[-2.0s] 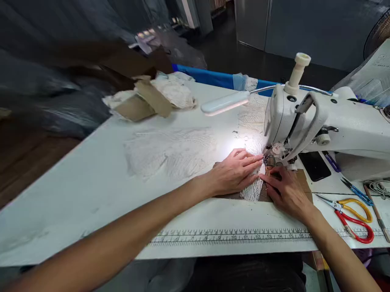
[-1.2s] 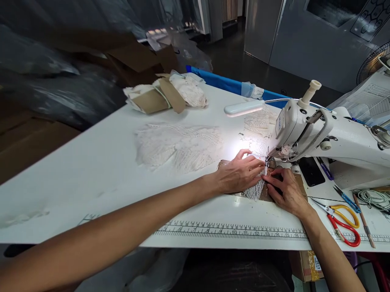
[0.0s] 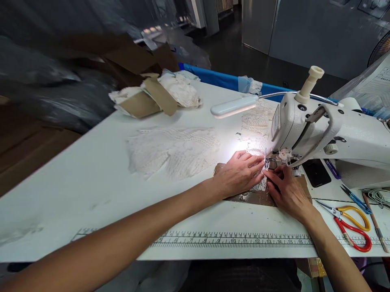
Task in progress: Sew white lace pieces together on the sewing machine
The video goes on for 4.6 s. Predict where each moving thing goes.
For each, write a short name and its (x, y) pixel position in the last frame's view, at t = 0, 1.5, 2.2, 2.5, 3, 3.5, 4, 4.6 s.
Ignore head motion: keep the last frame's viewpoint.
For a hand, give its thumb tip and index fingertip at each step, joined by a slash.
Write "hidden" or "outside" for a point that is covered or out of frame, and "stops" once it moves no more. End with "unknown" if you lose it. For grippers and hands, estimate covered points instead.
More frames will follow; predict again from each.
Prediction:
white lace piece: (258, 174) (258, 172) (258, 173) (259, 171) (263, 170) (262, 171) (261, 173) (258, 165)
left hand: (263, 173)/(263, 167) (260, 176)/(258, 182) (257, 174)/(257, 180) (254, 173)/(257, 175) (262, 182)/(261, 184) (262, 185)/(262, 185) (260, 185)/(259, 190) (256, 192)/(257, 188)
right hand: (268, 182)/(263, 172) (267, 182)/(265, 183) (271, 183)/(266, 185) (268, 188)/(260, 178) (268, 195)/(259, 191) (277, 177)/(268, 170) (272, 182)/(263, 174) (271, 182)/(263, 174)

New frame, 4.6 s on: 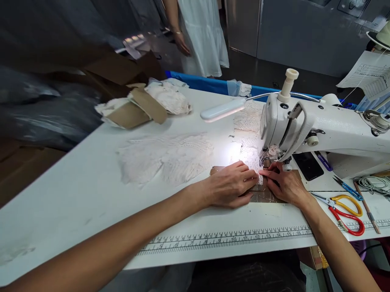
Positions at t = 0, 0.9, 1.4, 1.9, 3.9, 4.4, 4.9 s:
white lace piece: (252, 164) (249, 163) (248, 160) (248, 157) (245, 151) stops
white lace piece: hidden hidden hidden hidden (183, 152) (226, 187) (265, 249)
left hand: (252, 190)/(253, 186) (253, 192)/(257, 176) (254, 191)/(256, 171) (253, 186)/(253, 171) (200, 162)/(196, 175) (244, 212)/(237, 214) (256, 261)/(271, 259)
right hand: (266, 180)/(258, 173) (266, 181)/(258, 172) (270, 177)/(262, 171) (276, 162)/(274, 173) unknown

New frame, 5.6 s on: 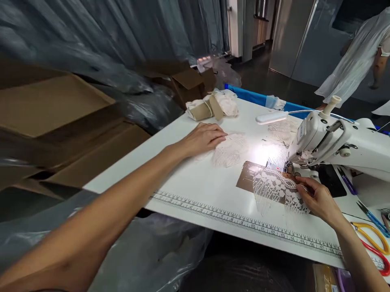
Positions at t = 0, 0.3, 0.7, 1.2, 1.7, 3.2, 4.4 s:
white lace piece: (279, 192) (267, 186) (263, 188) (263, 188) (263, 188) (281, 193) (276, 186)
left hand: (224, 138)/(227, 138) (223, 137)/(222, 139) (219, 138)/(222, 140) (222, 139)/(221, 145) (223, 140)/(221, 146) (276, 188)/(282, 189) unknown
right hand: (297, 184)/(293, 178) (278, 181)/(272, 175) (237, 143)/(227, 138) (233, 142)/(229, 141) (234, 139)/(232, 141) (306, 195)/(304, 196) (295, 179)/(295, 174)

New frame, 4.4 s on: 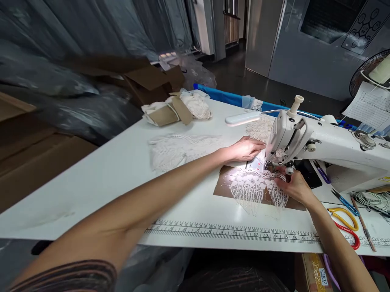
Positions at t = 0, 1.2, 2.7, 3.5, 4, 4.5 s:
white lace piece: (257, 188) (250, 191) (247, 188) (250, 192) (252, 186) (253, 185)
right hand: (276, 178)/(275, 173) (265, 186)/(257, 180) (265, 195)/(255, 191) (264, 196)/(256, 191) (267, 190)/(258, 183) (267, 188)/(258, 182)

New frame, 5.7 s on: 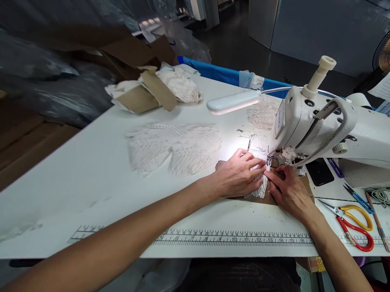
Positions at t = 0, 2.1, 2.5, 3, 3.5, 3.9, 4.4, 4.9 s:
white lace piece: (258, 178) (259, 167) (263, 171) (261, 169) (260, 166) (259, 164) (258, 162) (256, 159)
left hand: (261, 177)/(263, 171) (263, 182)/(259, 184) (265, 181)/(263, 183) (264, 184)/(262, 188) (262, 190)/(261, 188) (261, 188)/(265, 180) (259, 183)/(264, 175) (263, 183)/(269, 167)
right hand: (270, 182)/(263, 171) outside (281, 171)/(276, 171) (274, 181)/(265, 176) (271, 180)/(264, 172) (272, 179)/(264, 168) (272, 181)/(264, 169) (283, 170)/(275, 171)

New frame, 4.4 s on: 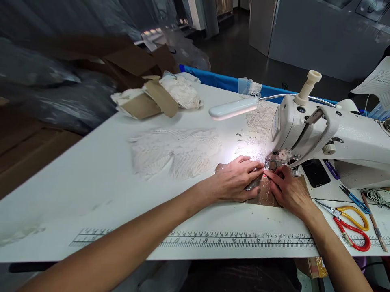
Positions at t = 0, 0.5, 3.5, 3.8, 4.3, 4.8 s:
white lace piece: (256, 165) (255, 161) (258, 145) stops
white lace piece: hidden hidden (256, 199) (255, 202) (267, 189) (247, 193)
left hand: (258, 185)/(263, 177) (261, 185)/(267, 170) (243, 177)/(246, 173) (245, 180)/(238, 183) (253, 197)/(260, 189) (251, 188)/(249, 166)
right hand: (270, 183)/(263, 171) (280, 172)/(273, 173) (320, 214)/(314, 202) (285, 195)/(285, 195) (285, 178)/(288, 168) (253, 175)/(256, 160)

